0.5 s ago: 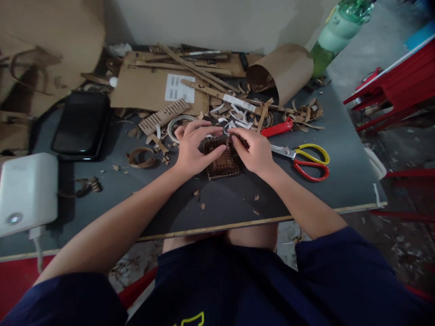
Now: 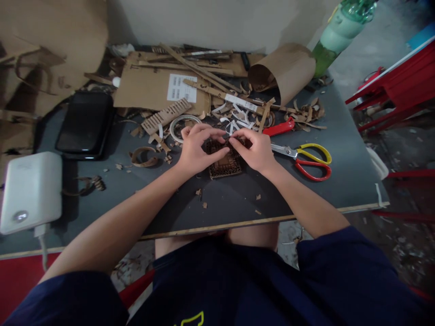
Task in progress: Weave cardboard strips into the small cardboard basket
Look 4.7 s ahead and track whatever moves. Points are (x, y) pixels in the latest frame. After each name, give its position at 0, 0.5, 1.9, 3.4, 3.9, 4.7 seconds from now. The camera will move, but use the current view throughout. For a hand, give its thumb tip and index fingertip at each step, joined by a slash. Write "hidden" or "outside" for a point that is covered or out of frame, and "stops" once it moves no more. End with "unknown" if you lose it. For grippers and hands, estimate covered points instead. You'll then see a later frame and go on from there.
left hand: (224, 146)/(225, 134) (214, 135)/(212, 130) (219, 146)/(222, 143) (222, 145)/(222, 142) (221, 146)/(224, 143) (215, 137)/(215, 141)
right hand: (229, 139)/(229, 140) (237, 133)/(230, 133) (229, 147)/(227, 147) (230, 146)/(227, 148) (230, 147)/(226, 150) (291, 144)/(283, 133)

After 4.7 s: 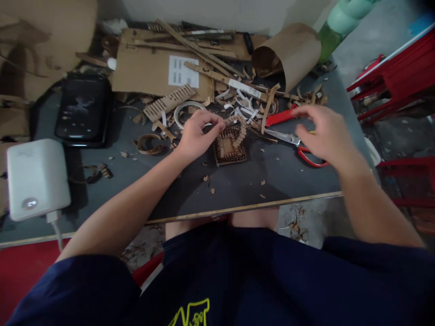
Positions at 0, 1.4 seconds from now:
scissors with red and yellow handles: (302, 145) (274, 171)
ribbed corrugated cardboard strip: (240, 129) (236, 114)
left hand: (222, 124)/(221, 129) (228, 126)/(213, 123)
right hand: (295, 132)/(288, 120) (280, 175)/(277, 186)

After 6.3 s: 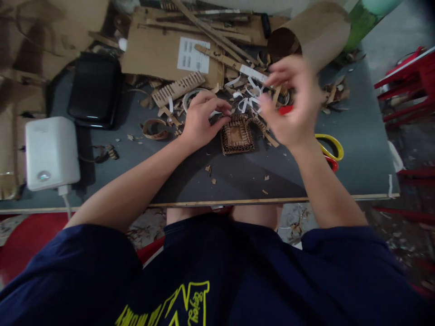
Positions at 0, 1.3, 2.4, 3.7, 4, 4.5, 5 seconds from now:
white tape roll: (198, 103) (201, 104) (230, 108) (240, 118) (233, 109) (247, 91) (268, 66)
left hand: (228, 116)/(227, 109) (212, 117)/(209, 105) (223, 108)/(224, 106) (229, 118)/(228, 110) (224, 111)/(223, 105) (231, 126)/(222, 91) (217, 100)/(213, 100)
right hand: (240, 112)/(235, 101) (253, 118)/(250, 116) (249, 108)/(241, 102) (241, 121)/(239, 115) (246, 112)/(239, 105) (267, 95)/(262, 91) (284, 87)/(278, 74)

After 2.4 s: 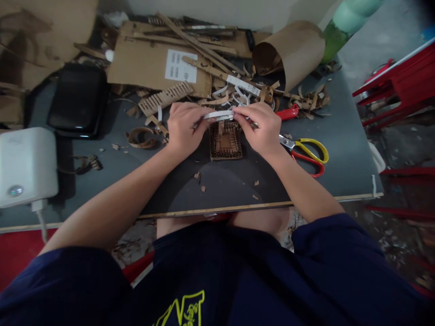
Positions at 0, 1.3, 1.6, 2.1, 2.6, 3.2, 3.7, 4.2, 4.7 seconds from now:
white tape roll: (218, 115) (227, 125) (221, 117) (233, 99) (252, 76) (239, 88) (233, 96) (232, 102) (245, 99)
left hand: (211, 116)/(213, 113) (218, 125)/(216, 117) (212, 118)/(211, 113) (221, 133)/(211, 99) (205, 108)/(202, 108) (206, 113)/(205, 97) (228, 134)/(230, 122) (222, 131)/(232, 117) (217, 128)/(222, 103)
right hand: (236, 115)/(230, 110) (230, 128)/(227, 122) (234, 119)/(227, 113) (253, 103)/(248, 99) (269, 96)/(263, 83) (239, 114)/(238, 113) (236, 119)/(232, 117) (232, 121)/(234, 116) (234, 122)/(232, 122)

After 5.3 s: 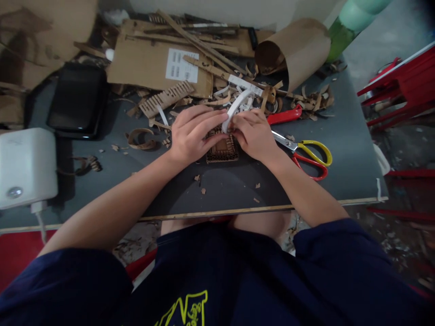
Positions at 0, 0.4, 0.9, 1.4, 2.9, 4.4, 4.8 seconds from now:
white tape roll: (239, 109) (239, 113) (248, 118) (245, 117) (228, 106) (229, 112) (227, 107)
left hand: (225, 138)/(227, 115) (227, 140)/(227, 122) (224, 143)/(237, 134) (220, 137)/(236, 137) (222, 128)/(217, 122) (216, 129)/(222, 129) (207, 120)/(217, 120)
right hand: (234, 127)/(223, 121) (232, 129)/(223, 132) (233, 125)/(226, 124) (229, 129)/(223, 131) (249, 102)/(242, 113) (252, 104)/(239, 111) (245, 115)/(236, 110)

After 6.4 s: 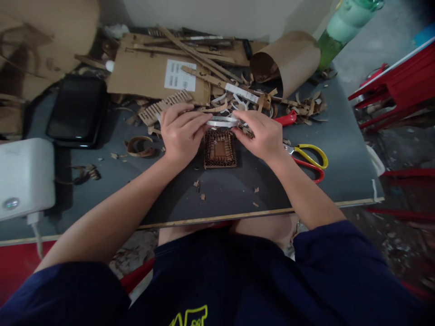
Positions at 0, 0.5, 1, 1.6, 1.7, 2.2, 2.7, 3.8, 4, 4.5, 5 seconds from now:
white tape roll: (222, 120) (222, 120) (217, 134) (199, 120) stops
left hand: (208, 123)/(210, 116) (206, 124)/(208, 113) (213, 143)/(213, 134) (210, 124)/(205, 126) stops
right hand: (235, 127)/(230, 116) (243, 122)/(234, 119) (240, 124)/(232, 118) (218, 143)/(216, 139) (217, 142)/(215, 141) (230, 123)/(227, 127) (217, 144)/(215, 144) (216, 145)/(216, 147) (216, 145)/(217, 147) (216, 143)/(216, 147) (221, 137)/(219, 140)

